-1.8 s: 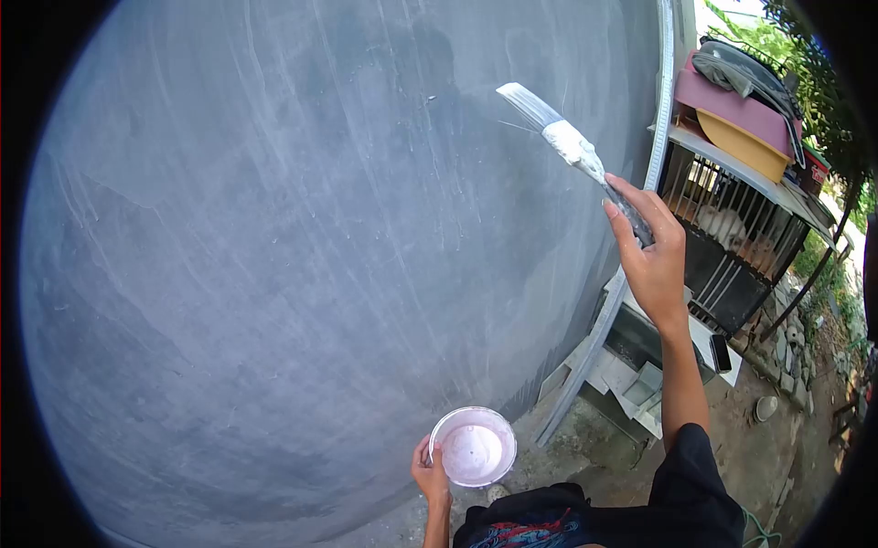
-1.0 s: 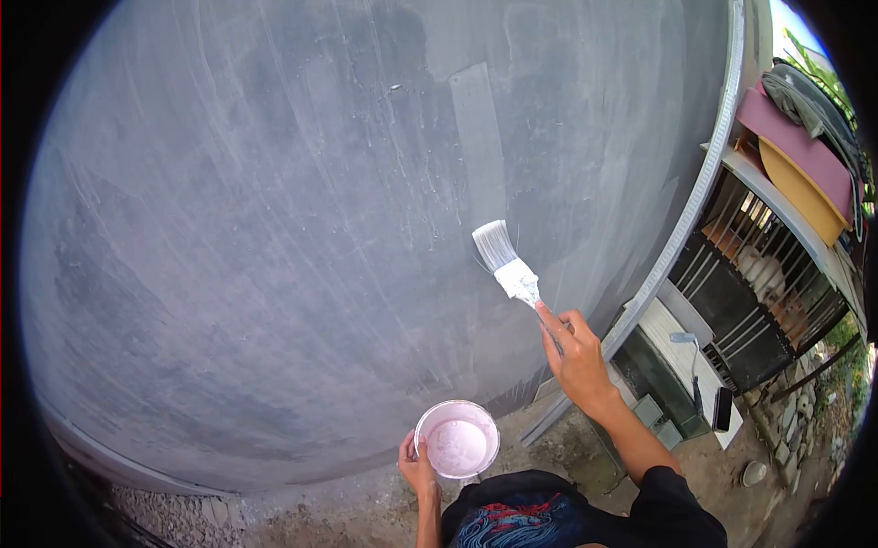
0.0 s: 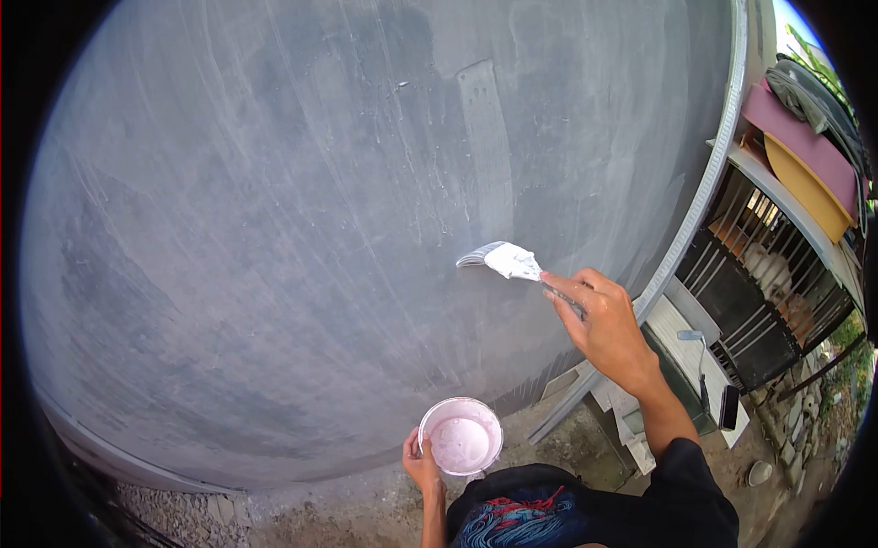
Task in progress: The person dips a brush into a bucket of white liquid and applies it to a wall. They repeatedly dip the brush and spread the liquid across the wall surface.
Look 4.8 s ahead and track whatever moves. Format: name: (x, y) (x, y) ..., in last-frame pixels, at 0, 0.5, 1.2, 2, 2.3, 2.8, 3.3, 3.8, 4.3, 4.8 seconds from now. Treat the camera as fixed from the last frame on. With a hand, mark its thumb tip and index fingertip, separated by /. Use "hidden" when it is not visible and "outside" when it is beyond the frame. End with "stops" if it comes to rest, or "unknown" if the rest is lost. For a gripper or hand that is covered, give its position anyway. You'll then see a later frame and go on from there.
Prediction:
paintbrush with gray handle: (517, 263) (520, 94) (467, 207) (487, 360) (454, 299) (414, 154) (379, 86) (433, 328) (498, 451) (549, 457)
small white plastic paint bucket: (461, 437) (459, 436) (457, 439) (457, 450) (450, 449) (447, 447) (449, 444) (451, 446) (463, 453) (531, 445)
left hand: (425, 436)/(417, 430) (425, 434)/(416, 428) (422, 437)/(414, 432) (422, 447)/(413, 441) (415, 447)/(407, 442) (412, 445)/(405, 440) (414, 443)/(406, 438) (415, 445)/(409, 440) (431, 453)/(421, 444) (500, 446)/(490, 432)
right hand: (558, 304)/(548, 279) (579, 142)/(570, 113) (527, 282)/(500, 235) (532, 392)/(511, 366) (509, 336)/(485, 304) (487, 180)/(467, 153) (475, 152)/(420, 109) (484, 377)/(458, 352) (538, 454)/(527, 443) (570, 467)/(565, 456)

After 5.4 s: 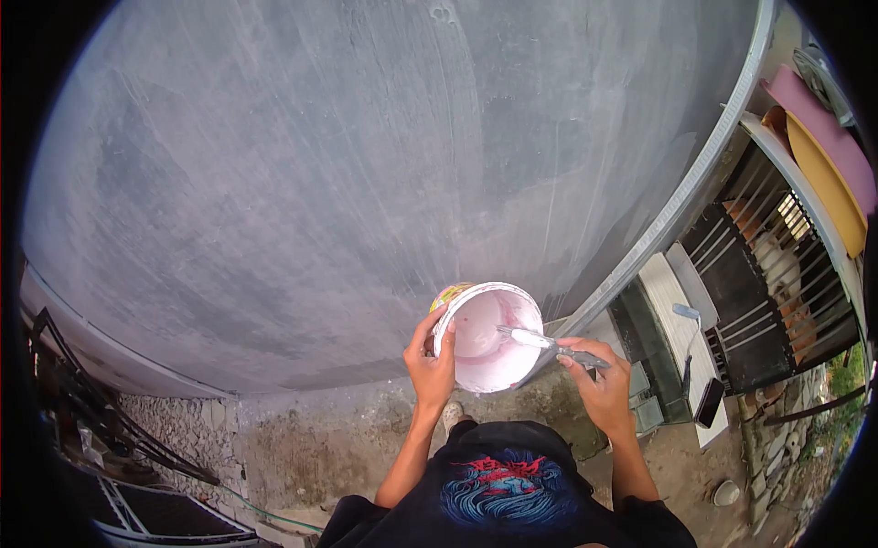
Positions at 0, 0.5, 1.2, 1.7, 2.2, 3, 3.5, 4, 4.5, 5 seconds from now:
paintbrush with gray handle: (538, 341) (561, 326) (580, 310) (571, 317) (574, 321) (562, 325) (555, 322) (548, 326) (551, 326) (588, 176)
small white plastic paint bucket: (487, 336) (486, 340) (491, 340) (494, 340) (500, 342) (505, 346) (507, 347) (509, 347) (511, 348) (491, 345)
right hand: (564, 362)/(570, 347) (621, 325)/(624, 319) (650, 312)/(650, 304) (630, 313)/(632, 307) (629, 320)/(633, 314) (603, 337)/(610, 323) (585, 347)/(596, 330) (572, 352)/(582, 336) (578, 351)/(587, 334) (653, 209)/(660, 187)

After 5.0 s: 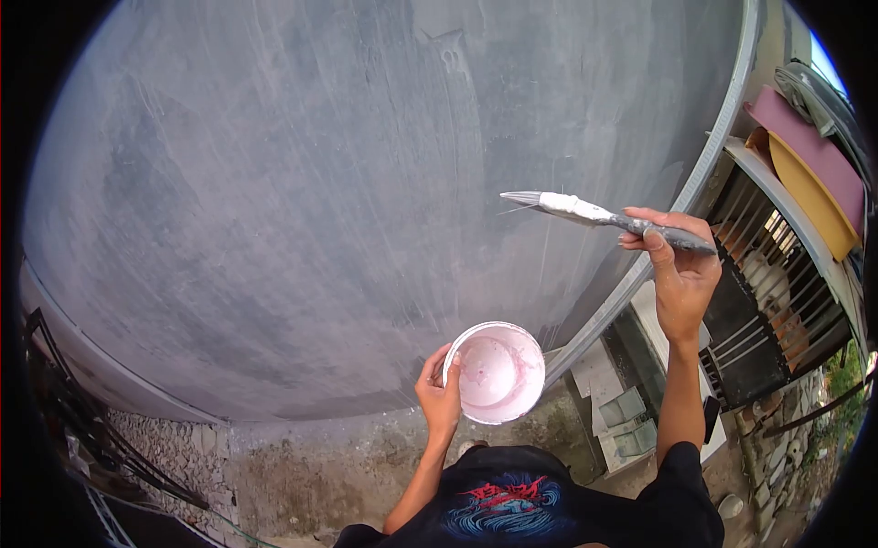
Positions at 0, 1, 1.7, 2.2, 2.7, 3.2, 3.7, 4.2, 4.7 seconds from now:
paintbrush with gray handle: (587, 212) (519, 128) (523, 247) (514, 26) (496, 51) (501, 249) (541, 185) (601, 25) (553, 223)
left hand: (456, 358)/(449, 346) (440, 370)/(432, 364) (452, 384)/(441, 378) (446, 378)/(435, 372) (443, 377)/(432, 371) (451, 378)/(441, 372) (453, 384)/(442, 378) (458, 382)/(447, 376) unknown
right hand: (645, 238)/(651, 218) (539, 188)/(536, 166) (543, 279)/(533, 264) (543, 40)/(530, 18) (523, 106)/(512, 92) (527, 292)/(516, 287) (557, 207)/(555, 192) (597, 50)/(598, 26) (572, 265)/(570, 255)

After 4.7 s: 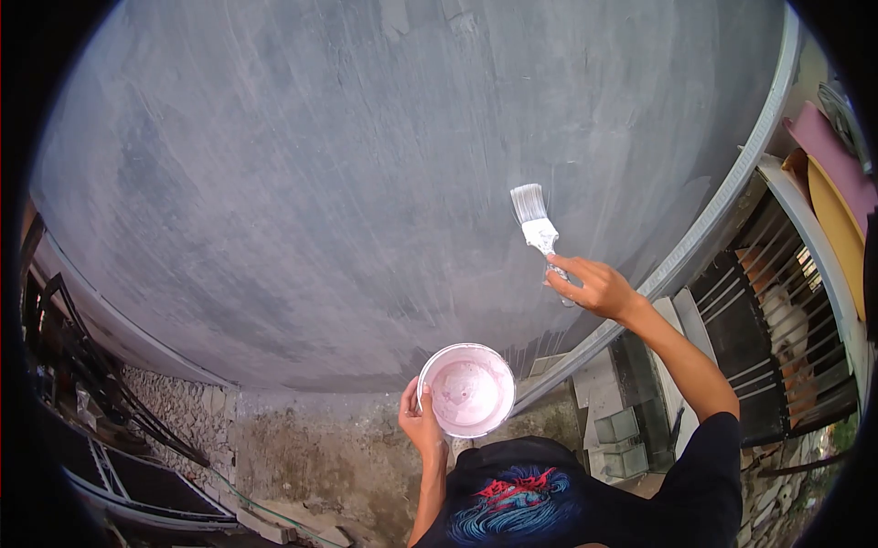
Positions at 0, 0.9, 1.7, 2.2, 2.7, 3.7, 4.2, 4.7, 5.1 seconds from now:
paintbrush with gray handle: (540, 237) (543, 28) (551, 290) (576, 166) (609, 32) (551, 308) (534, 382) (526, 398) (534, 397)
small white plastic paint bucket: (469, 390) (468, 392) (482, 385) (485, 385) (484, 387) (491, 397) (481, 393) (514, 383) (526, 380)
right hand: (558, 286)/(554, 276) (569, 95)/(566, 66) (568, 324)/(560, 314) (598, 207)/(594, 188) (621, 79)/(622, 53) (565, 339)/(553, 327) (571, 398)/(568, 379) (555, 436)/(534, 419) (561, 436)/(543, 419)

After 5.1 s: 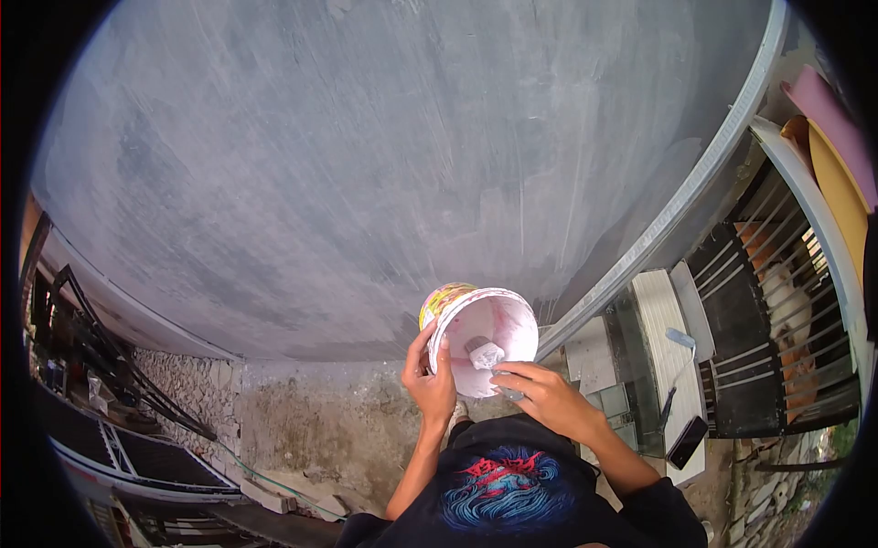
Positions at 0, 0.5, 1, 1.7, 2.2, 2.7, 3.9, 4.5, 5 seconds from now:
paintbrush with gray handle: (488, 359) (489, 358) (504, 333) (572, 293) (553, 305) (559, 299) (527, 363) (632, 94) (582, 62)
left hand: (443, 341)/(431, 323) (437, 339)/(424, 322) (427, 329)/(417, 315) (433, 320)/(425, 307) (439, 319)/(430, 307) (442, 323)/(434, 311) (443, 326)/(435, 315) (449, 330)/(443, 320) (439, 335)/(431, 325)
right hand: (517, 403)/(496, 382) (524, 398)/(500, 378) (541, 374)/(536, 356) (644, 299)/(630, 294) (613, 302)/(606, 300) (617, 286)/(611, 284) (567, 350)/(560, 341) (699, 153)/(696, 133) (611, 118)/(616, 103)

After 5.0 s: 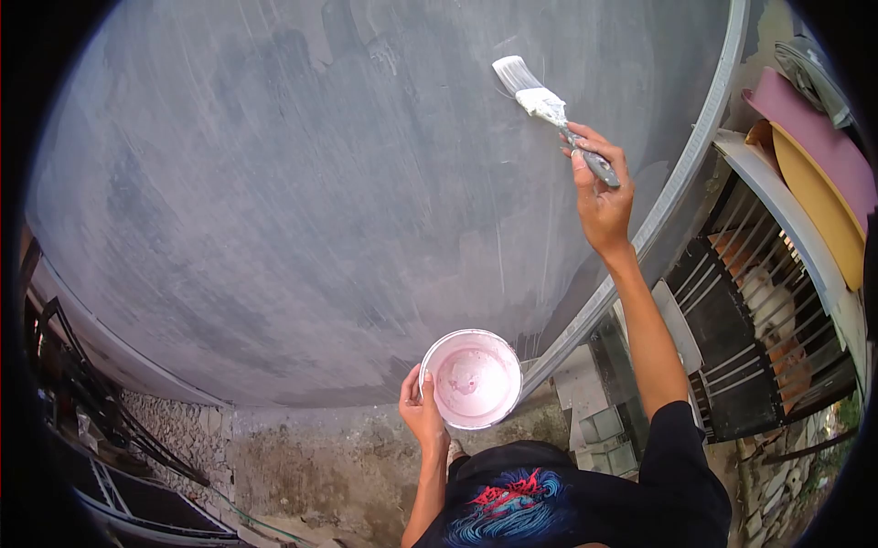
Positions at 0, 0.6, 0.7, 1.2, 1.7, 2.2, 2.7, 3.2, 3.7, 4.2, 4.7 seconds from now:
paintbrush with gray handle: (546, 108) (549, 256) (549, 257) (568, 83) (573, 123) (584, 266) (567, 100) (523, 84) (518, 258) (520, 317) (464, 362)
small white plastic paint bucket: (471, 378) (480, 378) (477, 379) (473, 378) (474, 376) (486, 377) (475, 383) (472, 381) (471, 388) (444, 416) (383, 438)
left hand: (428, 376)/(420, 367) (438, 372)/(430, 364) (436, 373)/(429, 365) (431, 374)/(423, 366) (433, 372)/(425, 363) (443, 371)/(434, 362) (432, 379)/(422, 370) (428, 379)/(419, 370) (429, 387)/(420, 378) (404, 417)/(397, 411) (348, 442)/(344, 438)
right hand: (576, 160)/(580, 145) (567, 279)/(569, 269) (566, 276)/(569, 266) (605, 103)/(605, 92) (595, 165)/(602, 156) (596, 283)/(601, 277) (598, 112)/(596, 103) (547, 124)/(557, 109) (524, 300)/(531, 287) (529, 332)/(531, 329) (470, 371)/(466, 366)

